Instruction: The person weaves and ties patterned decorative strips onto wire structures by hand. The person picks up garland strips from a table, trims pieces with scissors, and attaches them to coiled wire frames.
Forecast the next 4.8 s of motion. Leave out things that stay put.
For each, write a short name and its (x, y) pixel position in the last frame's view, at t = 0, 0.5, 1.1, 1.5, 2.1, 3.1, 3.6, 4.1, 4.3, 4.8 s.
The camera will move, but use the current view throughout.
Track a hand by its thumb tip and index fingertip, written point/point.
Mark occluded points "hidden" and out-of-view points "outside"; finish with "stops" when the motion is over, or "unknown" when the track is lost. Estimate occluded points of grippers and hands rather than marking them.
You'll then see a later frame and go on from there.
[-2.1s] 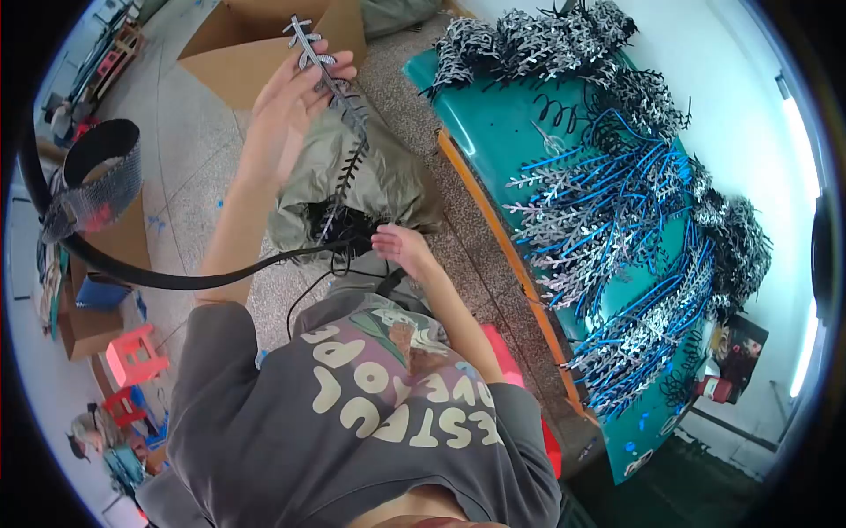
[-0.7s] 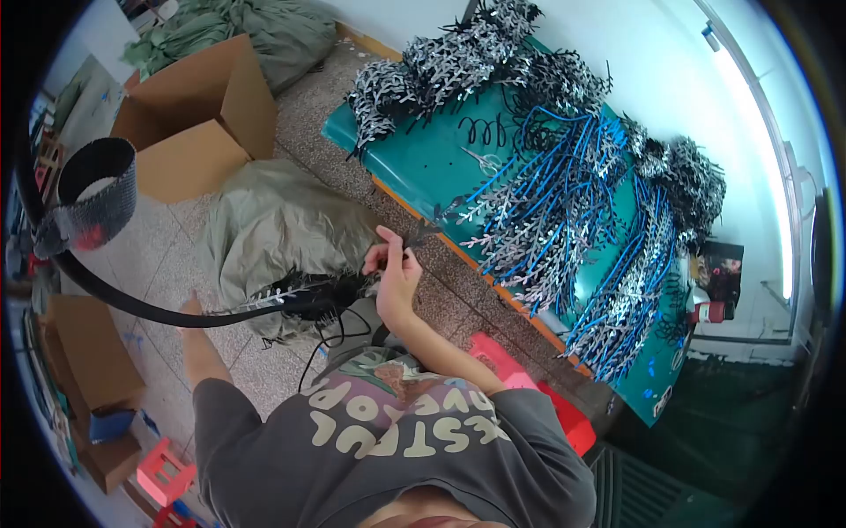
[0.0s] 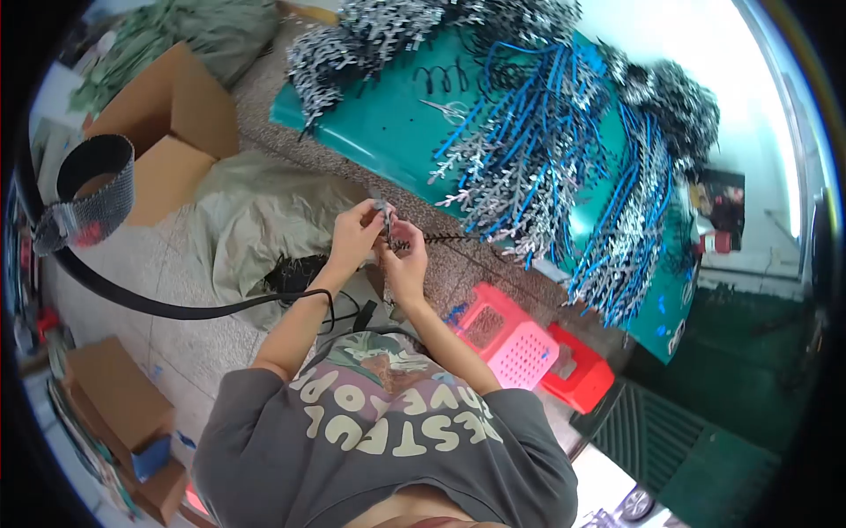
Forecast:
silver and black leaf-patterned strip: (400, 242) (411, 197) (406, 187) (479, 233) (536, 359) (532, 393) (532, 391) (559, 356) (584, 383) (579, 407)
black coiled strip: (443, 78) (443, 78) (447, 68) (472, 105) (527, 345) (529, 371) (525, 369) (555, 395) (558, 425) (553, 435)
left hand: (386, 216)/(389, 208) (414, 199)/(423, 198) (424, 63)/(424, 68) (479, 141)/(476, 133) (533, 330)/(548, 321) (556, 359)/(558, 351) (554, 360)/(566, 354) (582, 358)/(584, 348) (587, 380)/(588, 371) (583, 397)/(580, 385)
right hand: (384, 239)/(395, 225) (424, 218)/(439, 203) (406, 227)/(407, 220) (496, 235)/(489, 236) (556, 342)/(540, 347) (573, 361)/(561, 379) (570, 357)/(555, 366) (554, 352)/(577, 340) (584, 376)/(579, 368) (590, 389)/(583, 383)

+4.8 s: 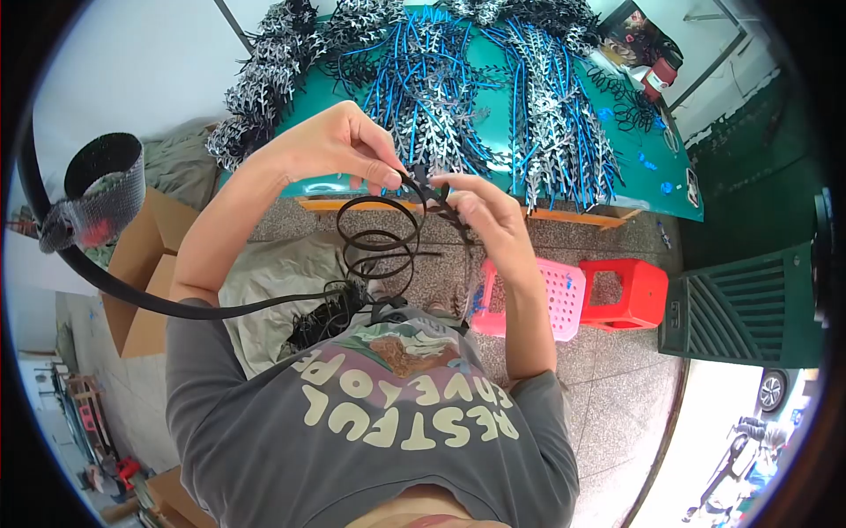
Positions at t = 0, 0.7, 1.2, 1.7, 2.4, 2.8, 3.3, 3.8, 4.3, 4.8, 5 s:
silver and black leaf-patterned strip: (453, 218) (427, 210) (417, 227) (410, 201) (406, 177) (419, 173) (423, 180) (407, 172) (410, 166) (392, 157) (386, 151)
black coiled strip: (379, 238) (365, 242) (327, 244) (336, 233) (361, 228) (380, 217) (354, 206) (366, 229) (363, 227) (343, 222) (344, 219)
left hand: (399, 183)/(399, 179) (396, 194)/(398, 192) (373, 163)/(370, 173) (360, 163)/(350, 166) (386, 154)/(369, 146) (405, 165)/(394, 165) (382, 130)/(358, 141) (393, 150)/(368, 145) (406, 165)/(384, 180) (364, 144)/(348, 150) (367, 143)/(358, 150)
right hand: (454, 192)/(443, 192) (410, 198)/(412, 201) (422, 187)/(406, 204) (412, 212)/(403, 201) (419, 186)/(411, 188) (419, 159)/(412, 168) (446, 164)/(418, 196) (428, 181)/(413, 195) (409, 163)/(392, 179) (437, 172)/(417, 201) (439, 177)/(420, 202)

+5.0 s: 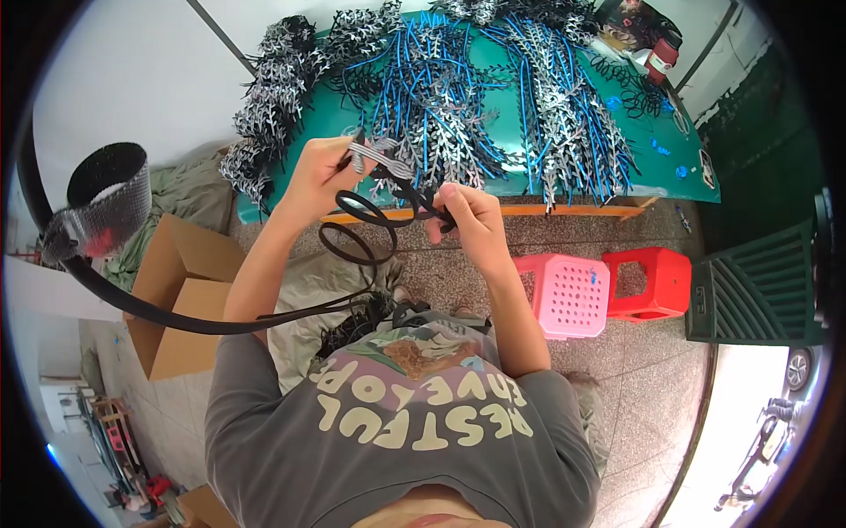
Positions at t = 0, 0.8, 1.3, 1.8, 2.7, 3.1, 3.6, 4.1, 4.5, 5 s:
silver and black leaf-patterned strip: (394, 165) (411, 169) (424, 201) (405, 202) (415, 171) (399, 148) (331, 147) (245, 148) (229, 155) (234, 135)
black coiled strip: (360, 235) (371, 238) (374, 240) (375, 237) (367, 233) (361, 202) (317, 209) (241, 208) (225, 204) (232, 184)
left hand: (374, 159)/(367, 165) (379, 164)/(355, 167) (387, 174)/(380, 168) (398, 185)/(397, 185) (377, 164)/(367, 170) (382, 146)/(362, 144) (322, 158)/(318, 176) (225, 162)/(224, 168) (209, 163)/(202, 166) (226, 151)/(232, 159)
right hand: (448, 186)/(432, 212) (456, 188)/(437, 209) (432, 202)/(430, 212) (427, 188)/(421, 197) (439, 193)/(438, 215) (399, 169)/(405, 179) (333, 148)/(328, 156) (269, 151)/(274, 171) (244, 164)/(251, 175) (240, 146)/(242, 156)

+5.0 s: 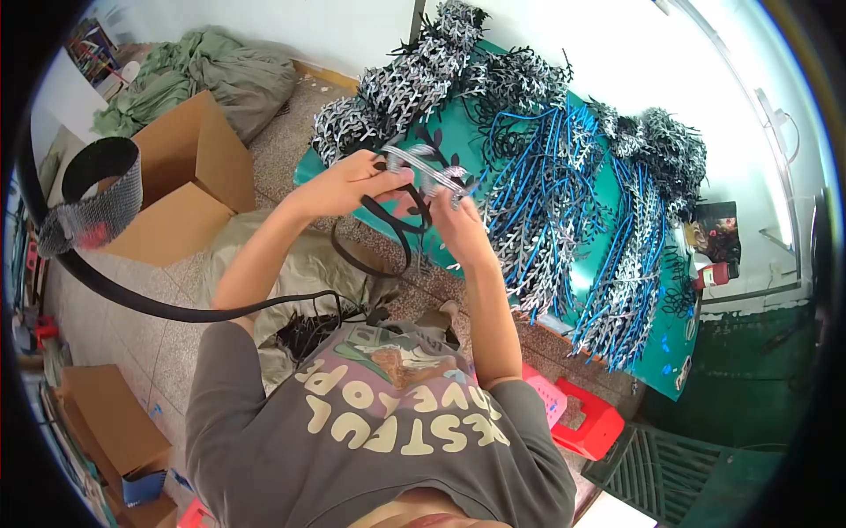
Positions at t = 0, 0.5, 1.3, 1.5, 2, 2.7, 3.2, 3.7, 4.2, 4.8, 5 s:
silver and black leaf-patterned strip: (428, 169) (424, 173) (394, 209) (377, 196) (384, 193) (412, 195) (390, 186) (395, 199) (397, 179) (389, 190) (393, 187)
black coiled strip: (383, 231) (385, 218) (355, 252) (348, 250) (361, 251) (368, 243) (350, 240) (352, 246) (345, 239) (331, 241) (339, 239)
left hand: (409, 187)/(401, 193) (388, 165)/(384, 156) (366, 218)/(371, 206) (359, 189)/(367, 198) (351, 192)/(347, 189) (381, 222)/(367, 219) (351, 191)/(341, 192) (351, 195)/(343, 187) (357, 196)/(341, 207) (349, 191)/(341, 189) (350, 191)/(343, 185)
right hand: (428, 194)/(415, 201) (460, 186)/(441, 208) (388, 220)/(385, 213) (392, 216)/(382, 221) (415, 224)/(405, 243) (398, 215)/(392, 216) (408, 220)/(399, 246) (387, 233)/(384, 242) (394, 237)/(386, 240) (409, 230)/(408, 241) (408, 232)/(411, 242)

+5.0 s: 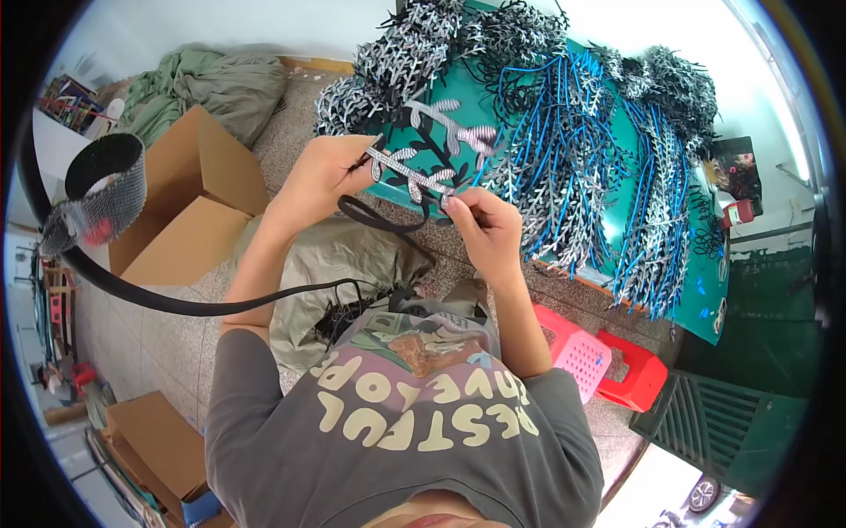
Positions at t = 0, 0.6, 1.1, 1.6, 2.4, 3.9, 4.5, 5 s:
silver and black leaf-patterned strip: (423, 156) (428, 153) (423, 157) (435, 164) (434, 192) (463, 196) (464, 220) (466, 229)
black coiled strip: (374, 220) (394, 208) (379, 217) (395, 216) (387, 193) (430, 186) (415, 203) (413, 201)
left hand: (378, 167)/(369, 163) (380, 155)/(368, 150) (374, 163)/(362, 160) (389, 171)/(380, 158) (421, 205)/(399, 218) (445, 218)/(430, 221) (441, 238)/(417, 236) (445, 241)/(421, 235)
right hand: (447, 201)/(451, 211) (441, 217)/(437, 206) (453, 224)/(446, 212) (449, 226)/(447, 215) (466, 228)/(452, 210) (469, 164)/(470, 148) (457, 201)/(454, 195) (465, 215)/(462, 209)

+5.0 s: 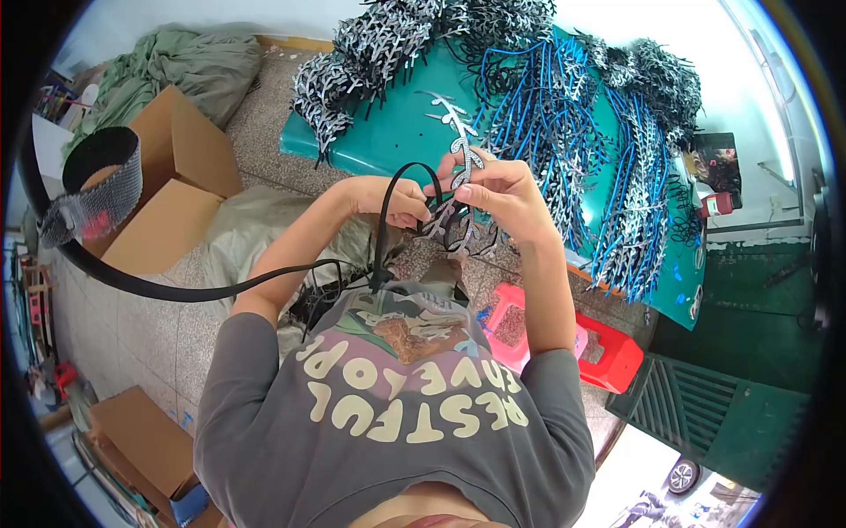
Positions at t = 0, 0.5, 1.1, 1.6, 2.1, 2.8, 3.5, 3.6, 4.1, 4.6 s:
silver and black leaf-patterned strip: (452, 207) (457, 197) (435, 179) (439, 191) (435, 215) (441, 198) (436, 196) (437, 195) (448, 203) (486, 176)
black coiled strip: (397, 178) (405, 156) (390, 149) (393, 154) (390, 172) (441, 163) (455, 149) (466, 147) (485, 159) (502, 153)
left hand: (429, 220)/(404, 214) (427, 172)/(412, 191) (400, 202)/(403, 194) (391, 228)/(396, 216) (387, 252)/(391, 235) (402, 225)/(403, 218) (417, 212)/(424, 206) (417, 209)/(424, 205) (421, 221)/(429, 218) (460, 193)/(462, 193)
right hand: (454, 193)/(450, 186) (454, 184)/(455, 172) (425, 183)/(429, 170) (484, 164)/(475, 150) (451, 175)/(440, 166) (479, 172)/(474, 160) (443, 182)/(445, 165) (452, 183)/(451, 166) (477, 182)/(476, 166) (523, 130)/(530, 109)

